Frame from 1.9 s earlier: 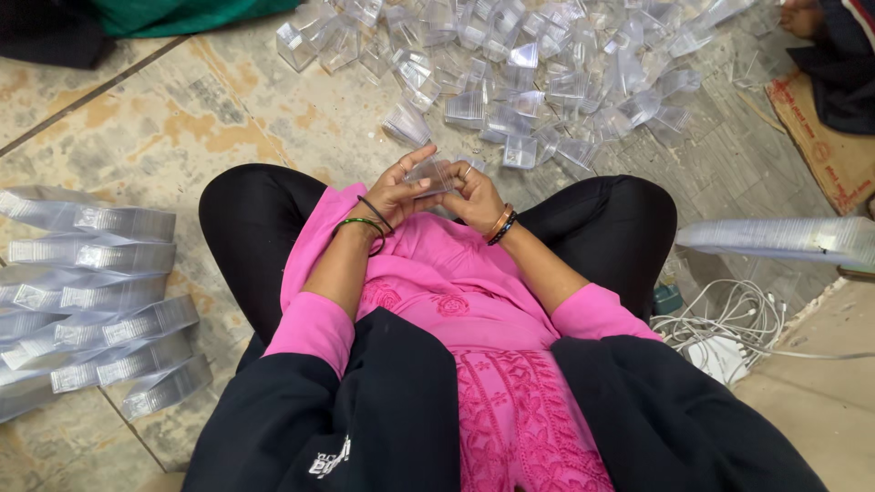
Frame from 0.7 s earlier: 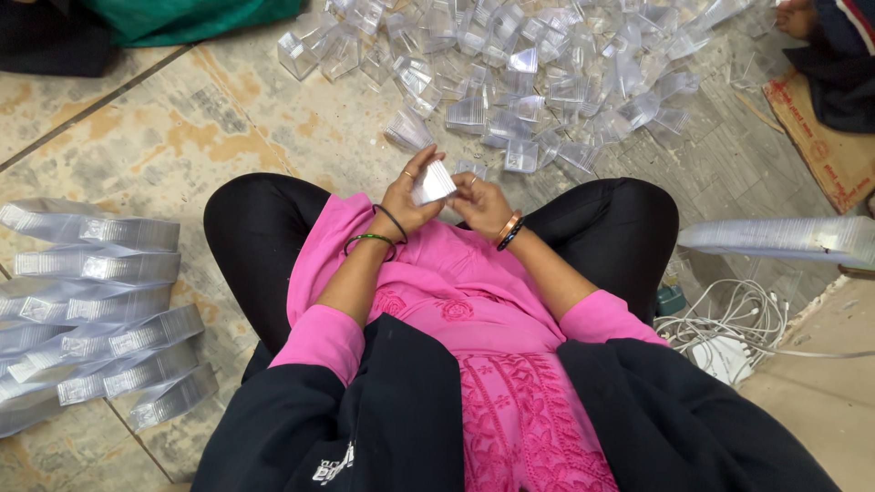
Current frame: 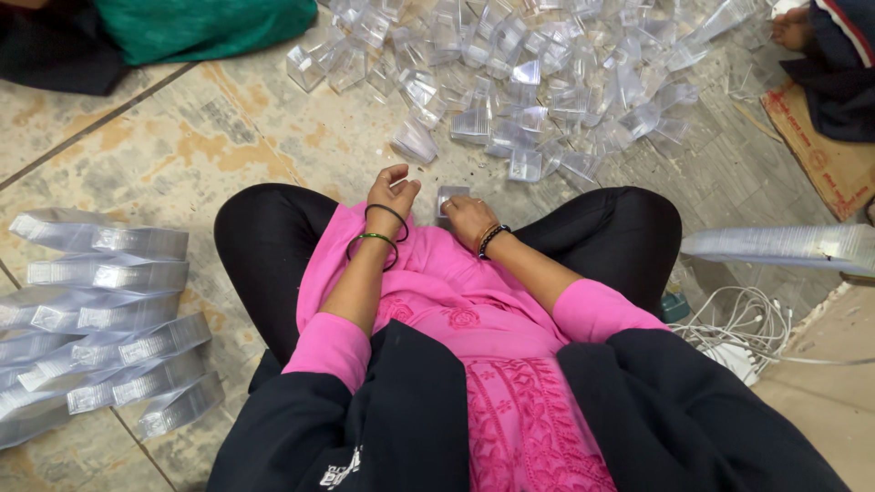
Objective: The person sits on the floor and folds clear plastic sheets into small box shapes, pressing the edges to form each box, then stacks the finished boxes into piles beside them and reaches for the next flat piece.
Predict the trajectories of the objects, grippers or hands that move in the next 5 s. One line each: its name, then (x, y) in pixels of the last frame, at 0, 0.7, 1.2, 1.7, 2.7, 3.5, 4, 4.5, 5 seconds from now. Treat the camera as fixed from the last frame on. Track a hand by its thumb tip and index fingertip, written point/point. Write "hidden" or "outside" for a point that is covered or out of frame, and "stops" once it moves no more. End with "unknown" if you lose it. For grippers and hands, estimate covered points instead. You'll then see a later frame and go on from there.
short stack of clear plastic boxes: hidden (410, 137) (393, 170) (424, 176) (423, 194) hidden hidden hidden hidden
left hand: (421, 175)/(407, 159) (403, 160)/(380, 152) (361, 151)/(381, 148) (409, 150)/(425, 154) (405, 157)/(443, 174) (442, 173)/(432, 160) (458, 191)/(453, 185) (396, 126)/(393, 125) (405, 120)/(401, 117)
right hand: (448, 210)/(440, 203) (409, 120)/(412, 123) (391, 59)/(407, 60) (432, 164)/(425, 159) (438, 198)/(430, 176) (471, 216)/(457, 207) (475, 113)/(481, 92) (434, 76)/(433, 71) (422, 72)/(421, 70)

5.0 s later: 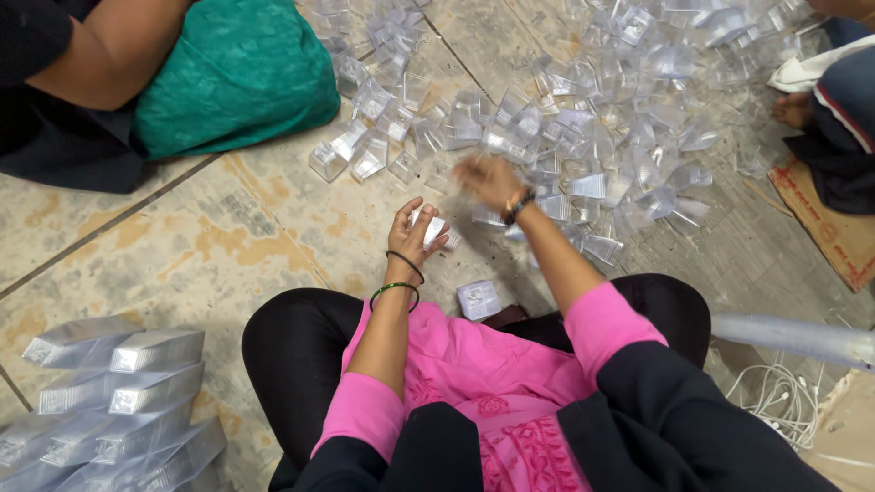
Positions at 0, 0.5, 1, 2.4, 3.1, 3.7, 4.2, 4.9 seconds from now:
short stack of clear plastic boxes: hidden (490, 168) (468, 250) (477, 287) (452, 321) (483, 326) (510, 328) (508, 337)
single clear plastic box: hidden hidden hidden hidden (521, 327) outside (677, 319) hidden
left hand: (428, 210)/(421, 202) (451, 220)/(434, 202) (474, 264)/(469, 229) (460, 287)/(456, 272) (463, 300)/(462, 296) (483, 314)/(486, 291) (511, 325)/(514, 294) (499, 314)/(520, 301)
right hand: (448, 169)/(445, 166) (484, 174)/(488, 150) (488, 261)/(477, 248) (505, 293)/(494, 286) (523, 301)/(515, 281) outside (715, 318)/(715, 293) (553, 350)/(542, 318)

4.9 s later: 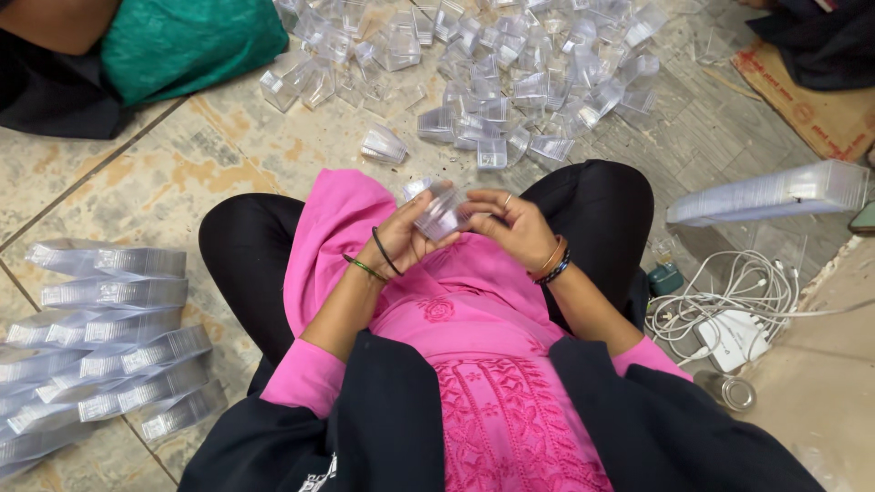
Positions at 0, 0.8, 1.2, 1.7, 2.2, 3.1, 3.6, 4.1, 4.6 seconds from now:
short stack of clear plastic boxes: (437, 216) (439, 219) (421, 211) (420, 218) (423, 219) (434, 218) (377, 183) (386, 175) (387, 176)
single clear plastic box: hidden hidden (462, 190) (504, 205) outside hidden hidden hidden hidden
left hand: (424, 192)/(450, 185) (443, 206)/(447, 187) (431, 205)/(431, 186) (428, 194)/(433, 206) (424, 200)/(427, 193) (433, 210)/(434, 191) (355, 158)/(367, 156) (354, 150)/(381, 146) (362, 154)/(400, 156)
right hand: (478, 221)/(470, 196) (468, 220)/(457, 207) (485, 195)/(480, 189) (508, 177)/(505, 168) outside/(868, 181) (450, 198)/(444, 191) (411, 95)/(395, 77) (394, 125)/(403, 147) (406, 170)/(408, 148)

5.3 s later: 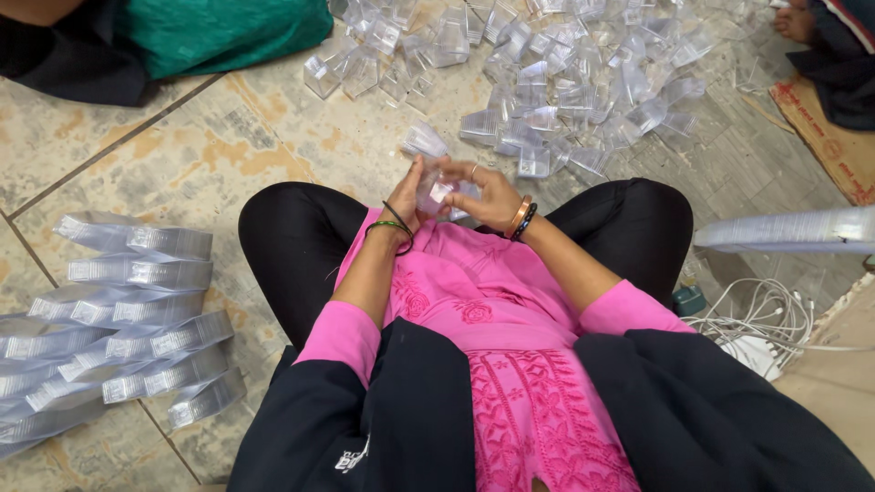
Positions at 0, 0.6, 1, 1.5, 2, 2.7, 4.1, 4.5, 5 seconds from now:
short stack of clear plastic boxes: (435, 191) (437, 204) (461, 188) hidden hidden hidden hidden hidden hidden
short stack of clear plastic boxes: (477, 127) (477, 127) (477, 127) (477, 127) (465, 126) (423, 178) (436, 154) (446, 150) (458, 144)
left hand: (416, 159)/(445, 161) (432, 172)/(462, 189) (428, 166)/(445, 173) (461, 186)/(467, 178) (439, 165)/(437, 168) (425, 148)/(437, 146) (440, 157)/(439, 163) (449, 166)/(440, 165) (444, 154)/(451, 163)
right hand: (449, 197)/(440, 172) (446, 204)/(443, 189) (468, 186)/(470, 177) (468, 201)/(463, 190) (455, 120)/(490, 95) (425, 163)/(424, 141) (454, 144)/(441, 139) (469, 158)/(462, 151) (477, 162)/(470, 149)

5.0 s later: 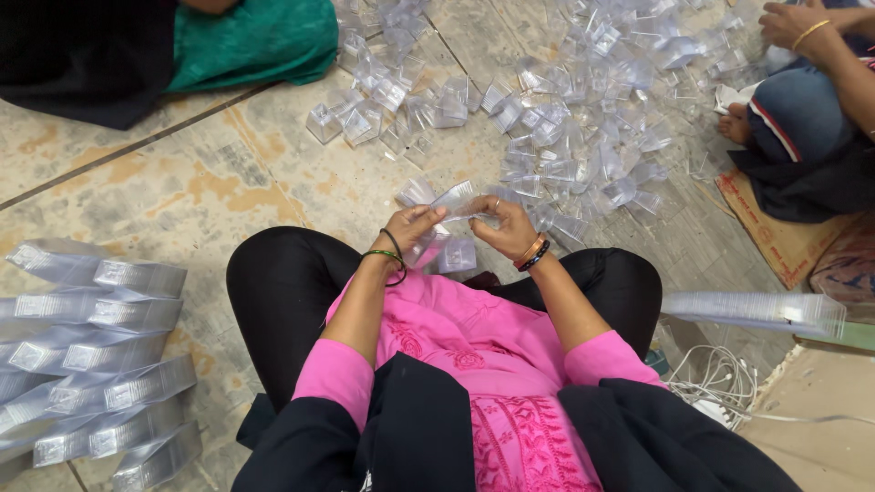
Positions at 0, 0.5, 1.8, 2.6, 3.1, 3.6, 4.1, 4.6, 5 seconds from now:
stack of clear plastic boxes: (457, 254) (457, 254) (457, 254) (449, 255) (473, 235) (498, 248) (503, 260) (503, 277) (503, 277)
short stack of clear plastic boxes: (455, 202) (457, 204) (419, 243) hidden hidden hidden hidden hidden hidden
left hand: (441, 211)/(444, 218) (449, 230)/(442, 198) (407, 202)/(426, 199) (428, 286)/(428, 239) (456, 226)/(451, 228) (462, 250)/(460, 226) (466, 268)/(456, 229) (474, 292)/(471, 251) (481, 310)/(468, 240)
right hand: (472, 222)/(467, 209) (476, 222)/(468, 209) (446, 210)/(439, 208) (464, 188)/(462, 165) (494, 226)/(492, 219) (522, 259)/(516, 243) (529, 274)/(528, 245) (529, 293)/(530, 254) (526, 303)/(529, 252)

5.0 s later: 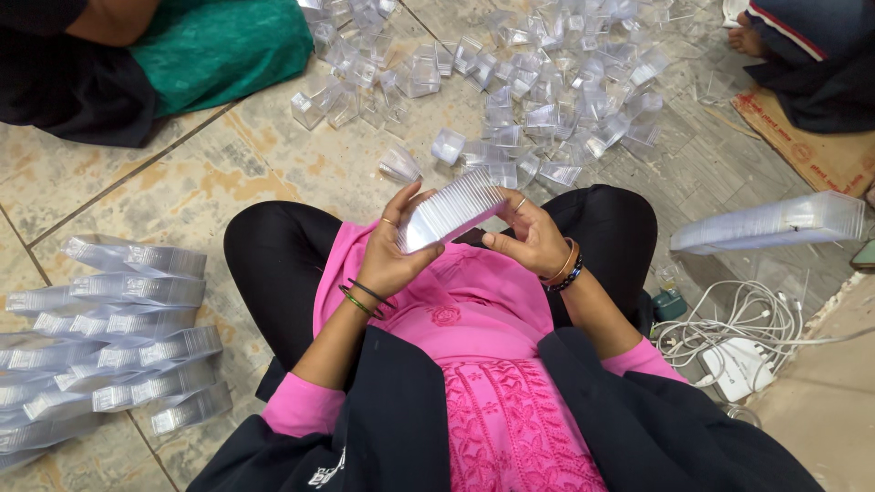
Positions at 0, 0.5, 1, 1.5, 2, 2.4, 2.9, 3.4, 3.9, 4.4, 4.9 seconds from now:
stack of clear plastic boxes: (451, 212) (455, 220) (449, 241) (445, 246) (441, 244) (436, 244) (433, 237) (419, 271) (184, 279) hidden hidden
left hand: (443, 250)/(419, 184) (444, 252)/(435, 205) (437, 240)/(448, 231) (413, 228)/(466, 243) (414, 229)/(453, 239) (415, 232)/(457, 241) (435, 246)/(426, 219) (415, 238)/(404, 206) (185, 244)/(162, 252) (241, 310)/(234, 307) (334, 93)/(306, 64)
right hand: (486, 238)/(483, 189) (494, 210)/(487, 198) (481, 214)/(466, 207) (481, 213)/(464, 205) (472, 212)/(457, 195) (467, 215)/(455, 192) (461, 233)/(451, 193) (434, 257)/(416, 223) (477, 216)/(481, 198) (461, 228)/(461, 212) (463, 234)/(461, 222)

